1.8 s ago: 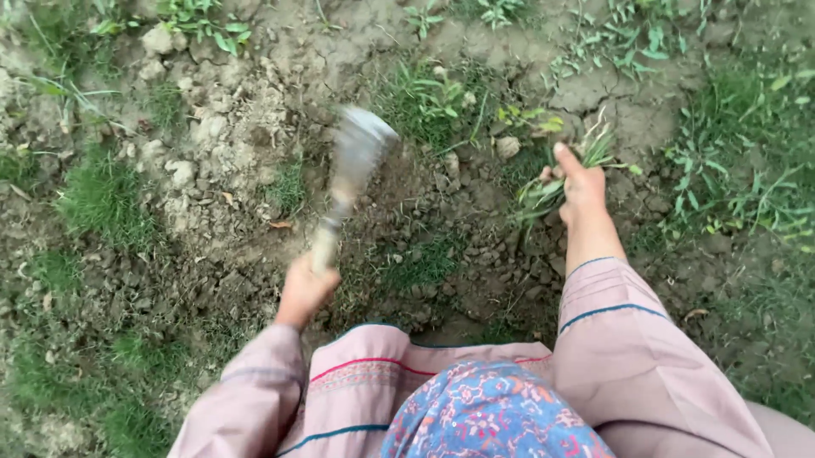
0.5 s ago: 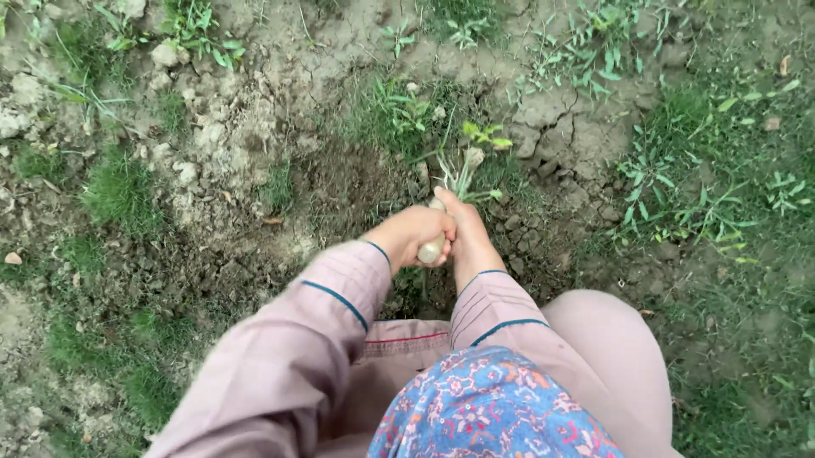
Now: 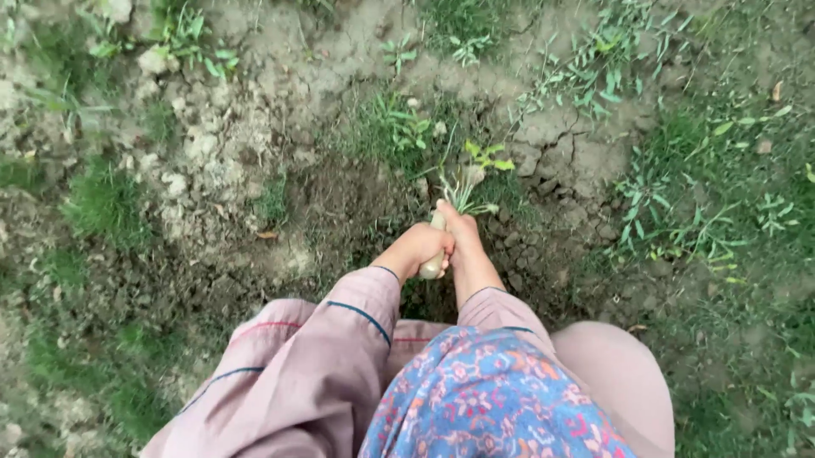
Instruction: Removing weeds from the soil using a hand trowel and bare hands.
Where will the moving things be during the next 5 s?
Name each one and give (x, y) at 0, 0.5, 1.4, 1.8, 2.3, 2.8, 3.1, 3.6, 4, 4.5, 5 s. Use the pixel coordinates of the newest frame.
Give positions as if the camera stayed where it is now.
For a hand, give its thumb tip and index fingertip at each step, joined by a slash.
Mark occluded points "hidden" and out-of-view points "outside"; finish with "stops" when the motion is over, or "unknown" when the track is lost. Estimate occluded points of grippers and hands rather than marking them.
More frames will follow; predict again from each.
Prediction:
hand trowel with pale wooden handle: (437, 226) (446, 211) (452, 223) (456, 223) (460, 224) stops
bunch of green weeds with pale roots: (462, 197) (469, 189) (483, 210) (552, 184) (504, 142) (527, 129) (536, 138) (531, 127) (535, 126) (513, 135) (456, 162)
left hand: (451, 251)/(450, 255) (464, 234)/(464, 237) (466, 254)/(462, 247) (467, 255)/(457, 241) (472, 258)/(463, 245) stops
right hand: (442, 207)/(437, 218) (454, 196)/(448, 211) (465, 204)/(457, 219) (540, 161)/(545, 158) (497, 159)/(512, 142) (511, 141)/(518, 135) (519, 138)/(527, 135) (517, 131)/(531, 133) (510, 128)/(528, 126) (487, 135)/(489, 129) (459, 161)/(462, 154)

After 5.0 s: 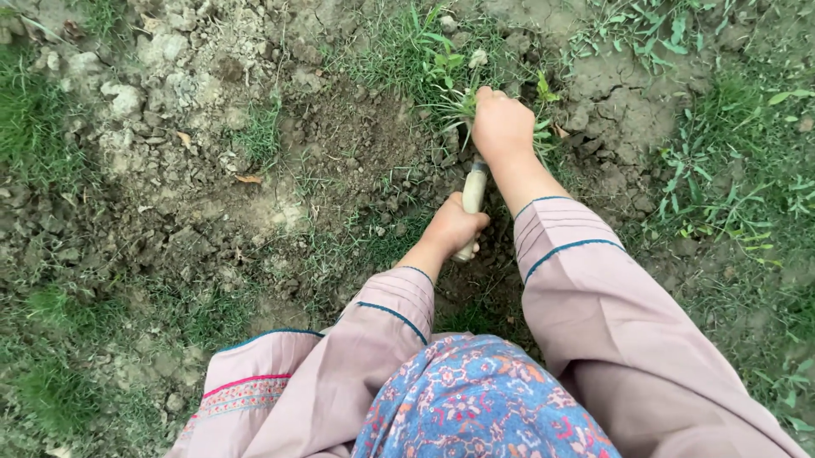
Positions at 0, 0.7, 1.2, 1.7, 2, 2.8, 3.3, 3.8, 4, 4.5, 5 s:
hand trowel with pale wooden handle: (475, 186) (476, 184) (475, 184) (470, 183) (469, 182) (469, 182) (468, 156) (461, 176) (460, 178) (458, 173) (456, 170)
bunch of green weeds with pale roots: (479, 112) (482, 112) (541, 93) (631, 94) (672, 79) (552, 89) (548, 88) (567, 103) (590, 101) (637, 93) (595, 114)
small yellow-green leafy weed: (545, 92) (545, 92) (545, 92) (545, 92) (545, 92) hidden hidden (574, 144) (591, 141) (639, 143) (606, 164)
left hand: (484, 220)/(474, 207) (486, 220)/(475, 207) (483, 219)/(473, 206) (479, 220)/(469, 205) (477, 219)/(468, 204) (477, 222)/(468, 206) (465, 197)/(452, 175) (456, 212)/(448, 192) (456, 214)/(447, 195) (453, 209)/(445, 193) (450, 206)/(443, 190)
right hand: (483, 111)/(487, 104) (486, 121)/(489, 111) (521, 95)/(523, 93) (621, 83)/(614, 79) (671, 62)/(682, 48) (536, 108)/(553, 95) (539, 98)/(549, 90) (553, 102)/(556, 99) (568, 95)/(571, 87) (622, 71)/(617, 73) (563, 128)/(575, 119)

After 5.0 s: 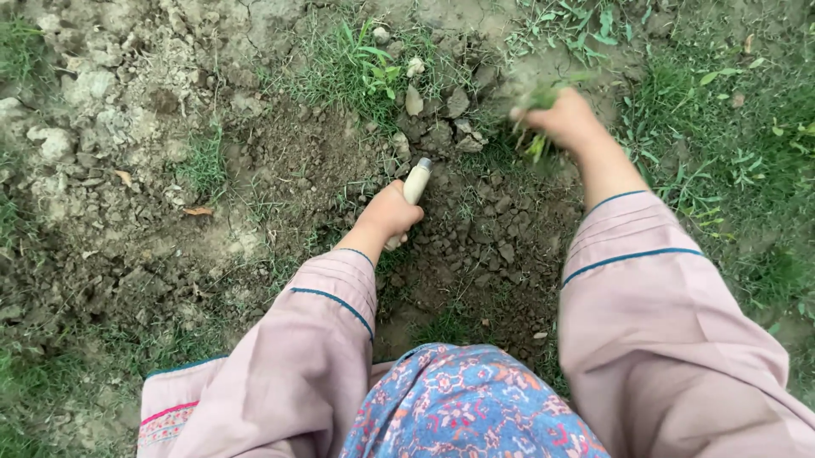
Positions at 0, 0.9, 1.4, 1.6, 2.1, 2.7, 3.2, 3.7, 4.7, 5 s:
hand trowel with pale wooden handle: (418, 178) (413, 184) (434, 57) (431, 110) (441, 117) (405, 124) (388, 186) (310, 186) (281, 91) (286, 110)
bunch of green weeds with pale roots: (537, 108) (444, 132) (614, 105) (595, 160) (676, 165) (633, 174) (611, 178) (575, 174) (539, 246) (634, 235)
left hand: (417, 213)/(409, 199) (416, 230)/(401, 209) (414, 171)/(413, 117) (414, 179)/(403, 156) (420, 206)/(414, 186) (391, 191)/(381, 182) (360, 250)/(347, 244) (286, 258)/(278, 249) (255, 162)/(237, 144) (261, 161)/(251, 145)
right hand: (511, 124)/(521, 115) (437, 139)/(434, 124) (603, 75)/(597, 86) (588, 129)/(579, 142) (697, 131)/(682, 152) (634, 141)/(631, 158) (606, 154)/(608, 163) (566, 150)/(563, 165) (520, 233)/(523, 246) (620, 210)/(614, 225)

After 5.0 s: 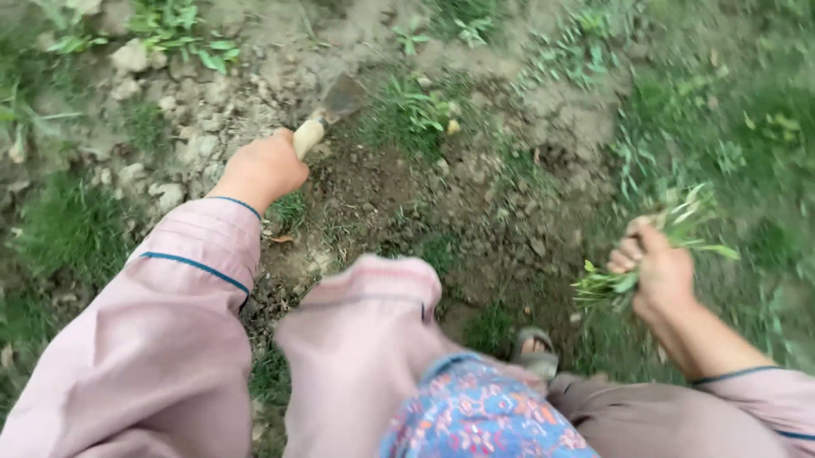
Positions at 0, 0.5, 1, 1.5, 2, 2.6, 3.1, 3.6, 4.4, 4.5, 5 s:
hand trowel with pale wooden handle: (322, 117) (324, 107) (354, 88) (492, 173) (502, 179) (493, 185) (490, 186) (496, 182) (517, 177) (520, 178) (549, 164)
bunch of green weeds with pale roots: (649, 248) (691, 251) (623, 193) (539, 156) (566, 197) (534, 158) (538, 153) (583, 189) (586, 202) (585, 203) (597, 209)
left hand: (297, 163)/(287, 148) (292, 157)/(274, 139) (317, 161)/(300, 133) (452, 221)/(445, 191) (458, 230)/(452, 206) (450, 235)/(443, 208) (447, 235)/(438, 212) (455, 231)/(446, 202) (463, 223)/(483, 187) (472, 219)/(491, 186) (491, 198)/(513, 158)
right hand: (636, 224)/(631, 238) (707, 214)/(685, 228) (608, 172)/(608, 172) (529, 159)/(544, 160) (561, 183)/(560, 186) (531, 168)/(536, 159) (537, 164)/(539, 162) (578, 169)/(563, 169) (575, 189)/(568, 194) (574, 190)/(567, 195) (588, 194)/(581, 200)

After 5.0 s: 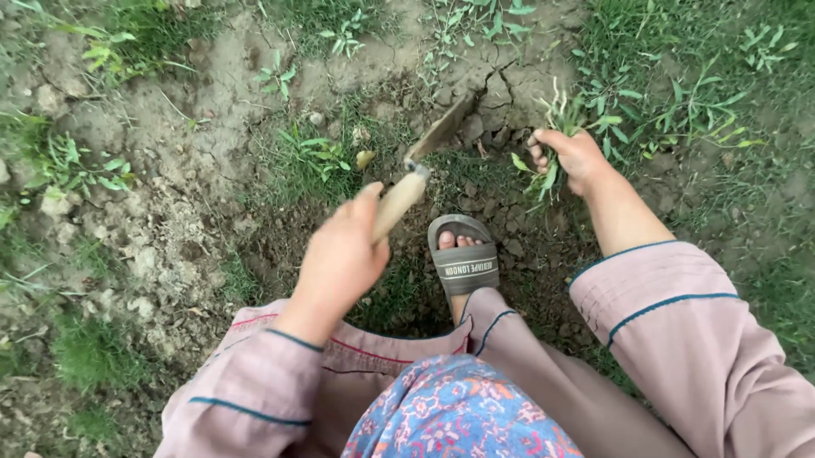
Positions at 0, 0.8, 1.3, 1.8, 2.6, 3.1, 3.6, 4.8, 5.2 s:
hand trowel with pale wooden handle: (419, 167) (434, 132) (447, 134) (408, 141) (411, 135) (405, 108) (361, 188) (442, 140) (449, 143)
bunch of green weeds with pale roots: (555, 144) (546, 175) (552, 178) (550, 180) (546, 179) (548, 180) (551, 176) (546, 159) (478, 159)
left hand: (379, 232)/(377, 185) (455, 182)/(443, 164) (443, 159)/(433, 147) (402, 148)/(386, 138) (390, 126)/(370, 120) (372, 118)/(340, 102) (311, 206)/(299, 191) (439, 197)/(428, 152) (464, 157)/(447, 114)
right hand: (536, 134)/(533, 144) (532, 162)/(529, 172) (536, 164)/(531, 175) (537, 165)/(531, 175) (532, 168)/(526, 179) (532, 170)/(527, 178) (539, 167)/(534, 167) (524, 135)/(520, 146) (453, 117)/(445, 149)

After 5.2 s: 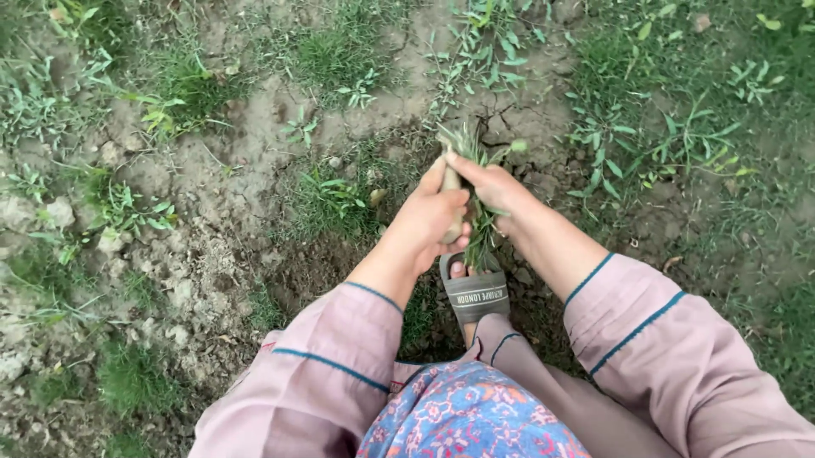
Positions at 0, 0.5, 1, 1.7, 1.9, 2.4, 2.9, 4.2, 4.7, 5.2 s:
bunch of green weeds with pale roots: (480, 191) (477, 153) (484, 159) (472, 156) (474, 149) (452, 116) (452, 111) (448, 99) (448, 87) (488, 83)
left hand: (465, 192)/(449, 152) (488, 193)/(466, 164) (484, 219)/(452, 180) (475, 224)/(452, 185) (476, 221)/(443, 178) (478, 234)/(441, 187) stops
right hand: (455, 155)/(449, 183) (455, 148)/(453, 178) (461, 162)/(460, 186) (452, 162)/(451, 184) (458, 153)/(460, 175) (442, 135)/(470, 108) (447, 126)/(459, 114) (453, 108)/(452, 80) (451, 99)/(458, 93) (482, 97)/(501, 94)

